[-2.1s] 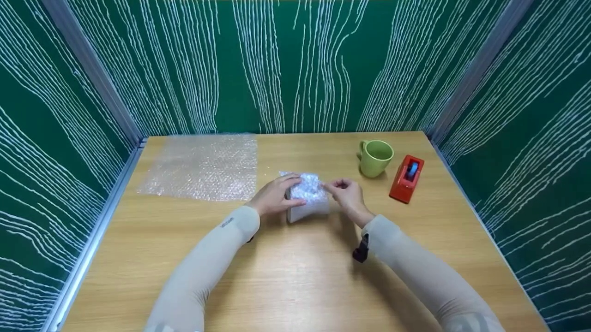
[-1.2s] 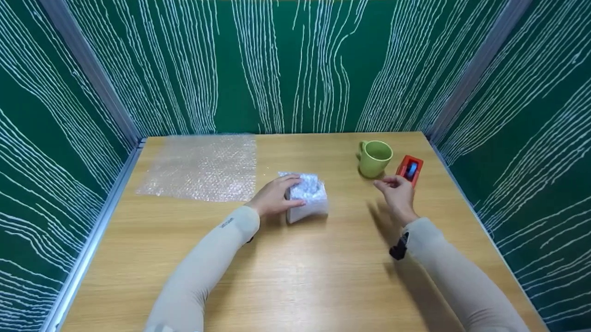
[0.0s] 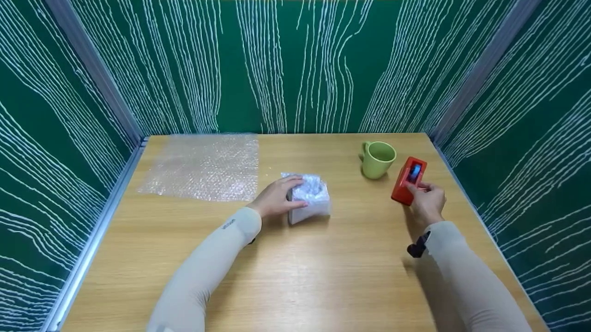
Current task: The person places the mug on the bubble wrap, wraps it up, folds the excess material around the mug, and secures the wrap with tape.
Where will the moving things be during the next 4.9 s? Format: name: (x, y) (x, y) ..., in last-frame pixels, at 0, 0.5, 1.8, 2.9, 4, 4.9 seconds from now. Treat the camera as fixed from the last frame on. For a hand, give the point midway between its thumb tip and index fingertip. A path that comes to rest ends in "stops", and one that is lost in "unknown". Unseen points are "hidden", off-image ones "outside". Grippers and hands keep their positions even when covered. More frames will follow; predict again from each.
right hand: (424, 182) (423, 184) (427, 179) (433, 163) (440, 156) (432, 181)

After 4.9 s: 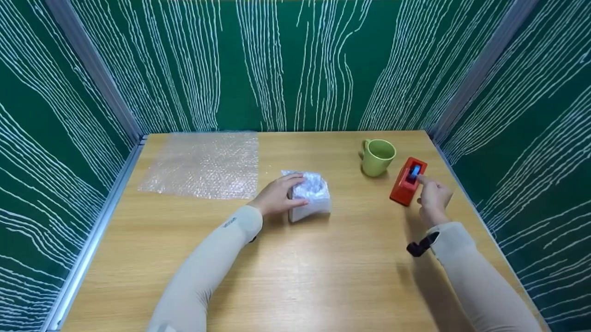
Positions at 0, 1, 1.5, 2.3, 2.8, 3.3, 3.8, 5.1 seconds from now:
strip of clear tape: (415, 175) (410, 188) (409, 190) (407, 193) (405, 193) (398, 190) (381, 181) (341, 168)
right hand: (432, 178) (421, 192) (420, 195) (419, 191) (418, 191) (409, 191) (392, 182) (354, 165)

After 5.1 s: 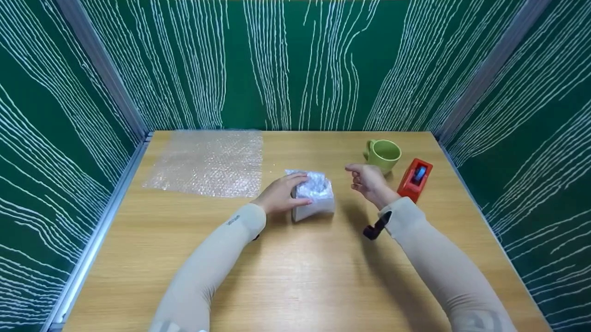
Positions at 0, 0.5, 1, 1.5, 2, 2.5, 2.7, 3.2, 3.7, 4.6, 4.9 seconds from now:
strip of clear tape: (345, 169) (329, 170) (317, 169) (312, 172) (313, 178) hidden hidden hidden hidden hidden hidden
left hand: (323, 188) (323, 187) (322, 187) (322, 187) (322, 187) (326, 185) (325, 184) (326, 186) (327, 189) (317, 185) (309, 189)
right hand: (358, 166) (341, 166) (329, 165) (326, 167) (335, 171) (335, 174) (334, 174) (333, 177) (343, 178) (341, 179) (336, 192)

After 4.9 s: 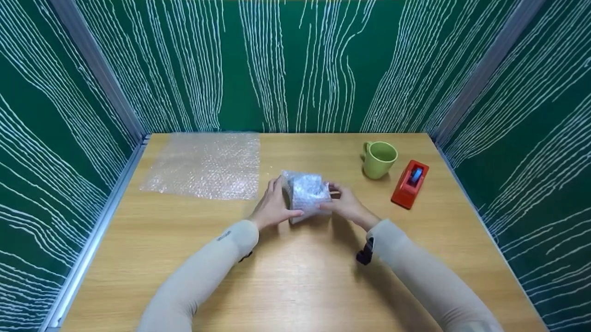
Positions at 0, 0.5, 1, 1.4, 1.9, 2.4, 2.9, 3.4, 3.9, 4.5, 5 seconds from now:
bubble-wrapped mug: (307, 195) (309, 194) (313, 187) (317, 179) (319, 167) (324, 157) (327, 152) stops
bubble wrap sheet: (207, 166) (207, 166) (207, 166) (207, 166) (207, 166) (207, 166) (207, 166) (207, 166) (207, 165) (211, 168) (216, 175)
left hand: (306, 191) (310, 197) (315, 188) (318, 180) (318, 177) (303, 177) (282, 178) (258, 179) (248, 185) (254, 194) (256, 195)
right hand: (333, 193) (331, 195) (336, 188) (339, 180) (342, 169) (348, 157) (352, 152) (351, 151) (339, 160) (320, 181) (298, 193)

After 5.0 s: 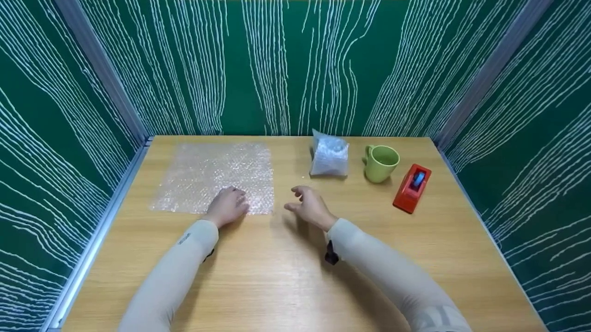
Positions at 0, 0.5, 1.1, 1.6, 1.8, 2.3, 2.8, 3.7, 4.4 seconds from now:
bubble wrap sheet: (218, 177) (218, 179) (219, 178) (222, 183) (223, 184) (228, 183) (240, 187) (259, 203) (263, 220)
left hand: (257, 197) (213, 188) (184, 198) (187, 204) (185, 200) (183, 196) (198, 200) (216, 201) (221, 212)
right hand: (300, 196) (285, 204) (280, 210) (280, 212) (283, 212) (295, 206) (310, 195) (330, 216) (336, 218)

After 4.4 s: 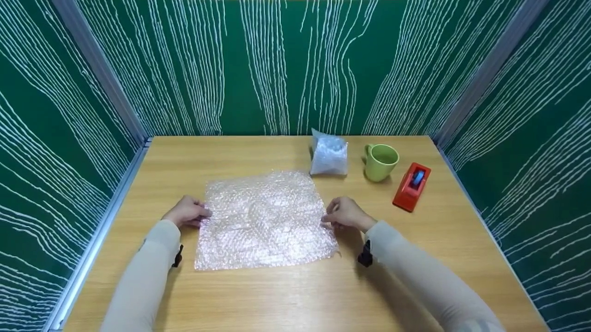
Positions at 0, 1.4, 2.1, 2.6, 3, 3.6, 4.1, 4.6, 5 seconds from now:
bubble wrap sheet: (263, 219) (299, 227) (305, 228) stops
left hand: (221, 212) (260, 201) (269, 213) stops
right hand: (336, 218) (346, 221) (362, 194) (379, 167) (394, 152) stops

